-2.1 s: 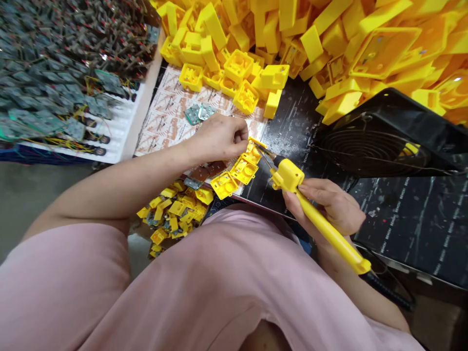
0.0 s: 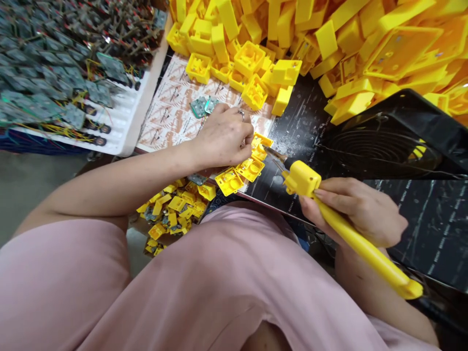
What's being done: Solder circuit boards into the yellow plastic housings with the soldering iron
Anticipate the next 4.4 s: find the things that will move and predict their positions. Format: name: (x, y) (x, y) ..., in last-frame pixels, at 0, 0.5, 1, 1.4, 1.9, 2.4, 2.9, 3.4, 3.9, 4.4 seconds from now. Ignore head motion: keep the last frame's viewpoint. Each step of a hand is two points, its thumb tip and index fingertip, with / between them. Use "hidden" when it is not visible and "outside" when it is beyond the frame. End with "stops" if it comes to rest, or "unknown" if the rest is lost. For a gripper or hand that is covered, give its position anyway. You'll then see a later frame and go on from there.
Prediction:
yellow soldering iron: (331, 216) (352, 204) (291, 129) (264, 94) (266, 109) (366, 209) (314, 197) (297, 193) (323, 199) (333, 196)
yellow plastic housing: (254, 94) (257, 91) (253, 122) (250, 120) (252, 136) stops
small wired circuit board: (211, 104) (212, 108) (213, 112) (213, 114) (223, 146) hidden hidden hidden hidden hidden
left hand: (247, 146)/(244, 148) (253, 91)/(249, 82) (239, 84)/(236, 95) (219, 121)/(221, 123) (237, 120)/(240, 121) (242, 127)/(241, 133) (242, 130)/(241, 133) (241, 130)/(240, 132) (243, 130)/(241, 132) (247, 122)/(253, 119)
right hand: (299, 191)/(315, 199) (306, 194)/(357, 161) unknown

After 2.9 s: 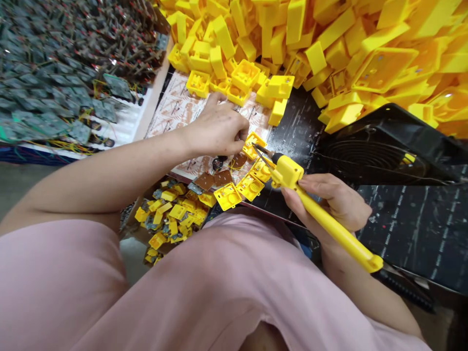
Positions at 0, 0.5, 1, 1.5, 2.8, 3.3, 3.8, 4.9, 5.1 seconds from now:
yellow soldering iron: (312, 206) (295, 202) (320, 207) (329, 204) (320, 200) (373, 213) (366, 170) (321, 172) (312, 169)
yellow plastic housing: (277, 112) (277, 112) (277, 112) (277, 112) (277, 112) (277, 112) (283, 141) (295, 185) (293, 181)
left hand: (241, 140)/(240, 143) (240, 141)/(238, 142) (242, 140)/(240, 142) (245, 133)/(251, 130) (244, 135)/(244, 140) (265, 123)/(263, 114) (272, 131)/(269, 125) (221, 139)/(226, 134) (221, 134)/(227, 114)
right hand: (283, 186)/(295, 187) (269, 185)/(280, 196) (288, 185)/(298, 188) (297, 183)/(333, 153) (286, 175)/(291, 179) (320, 190)/(355, 161) (315, 187)/(315, 167) (283, 198)/(289, 178) (284, 188)/(289, 172)

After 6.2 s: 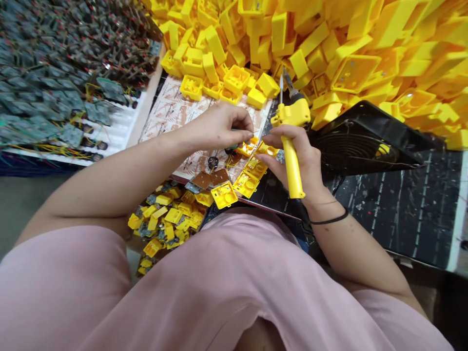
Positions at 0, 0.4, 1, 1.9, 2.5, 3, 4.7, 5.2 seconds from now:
yellow soldering iron: (290, 137) (293, 137) (387, 212) (341, 205) (317, 200) (347, 203) (345, 207) (325, 202)
left hand: (247, 136)/(248, 137) (249, 139)/(254, 141) (257, 140)/(255, 142) (256, 141)/(255, 144) (257, 140)/(254, 144) (256, 140)/(253, 144) (256, 143)/(251, 147) (255, 144)/(251, 148)
right hand: (256, 156)/(267, 134) (266, 145)/(271, 131) (361, 199)/(380, 173) (302, 186)/(316, 182) (291, 184)/(299, 188) (312, 184)/(327, 177) (310, 188)/(322, 190) (296, 189)/(305, 192)

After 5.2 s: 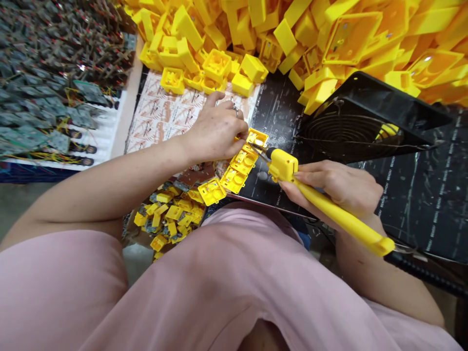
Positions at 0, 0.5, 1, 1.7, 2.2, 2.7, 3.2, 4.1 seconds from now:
yellow soldering iron: (312, 197) (344, 207) (317, 208) (320, 201) (338, 201) (319, 206) (350, 205) (383, 221)
left hand: (242, 136)/(240, 141) (243, 137)/(243, 142) (243, 136)/(244, 142) (242, 136)/(245, 142) (242, 137)/(242, 143) (243, 138)/(241, 142) (243, 139)/(242, 143) (258, 146)/(262, 126)
right hand: (281, 183)/(291, 187) (308, 186)/(320, 185) (280, 188)/(299, 193) (284, 178)/(294, 185) (300, 177)/(313, 181) (288, 186)/(301, 185) (301, 178)/(313, 180) (347, 194)/(384, 183)

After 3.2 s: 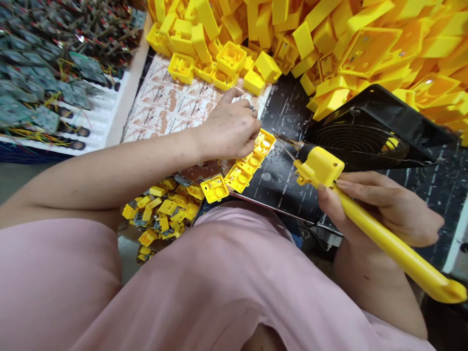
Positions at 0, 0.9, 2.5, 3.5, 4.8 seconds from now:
yellow soldering iron: (354, 212) (381, 228) (364, 202) (308, 172) (283, 168)
yellow plastic housing: hidden hidden (263, 143) (275, 185) (259, 175)
left hand: (250, 138)/(247, 142) (265, 147)/(269, 127) (263, 146)/(270, 130) (262, 144)/(255, 136) (233, 179)/(245, 157)
right hand: (307, 182)/(318, 184) (348, 200)/(386, 192) (329, 198)/(366, 169) (269, 199)/(281, 179) (260, 182)/(260, 163)

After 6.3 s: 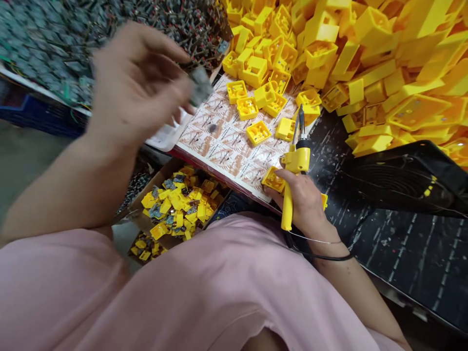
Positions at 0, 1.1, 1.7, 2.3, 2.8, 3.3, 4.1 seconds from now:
yellow soldering iron: (293, 171) (315, 177) (390, 236) (357, 251) (335, 244) (336, 241) (360, 246)
small wired circuit board: (199, 86) (176, 132) stops
left hand: (193, 88)/(186, 57) (250, 156)/(251, 155) (259, 167)/(258, 170) (266, 167)/(264, 168) (270, 168)/(265, 170) stops
right hand: (270, 186)/(272, 171) (281, 193)/(291, 178) (350, 222)/(403, 182) (322, 227)/(342, 219) (305, 223)/(321, 229) (305, 219)/(323, 228) (322, 220)/(351, 210)

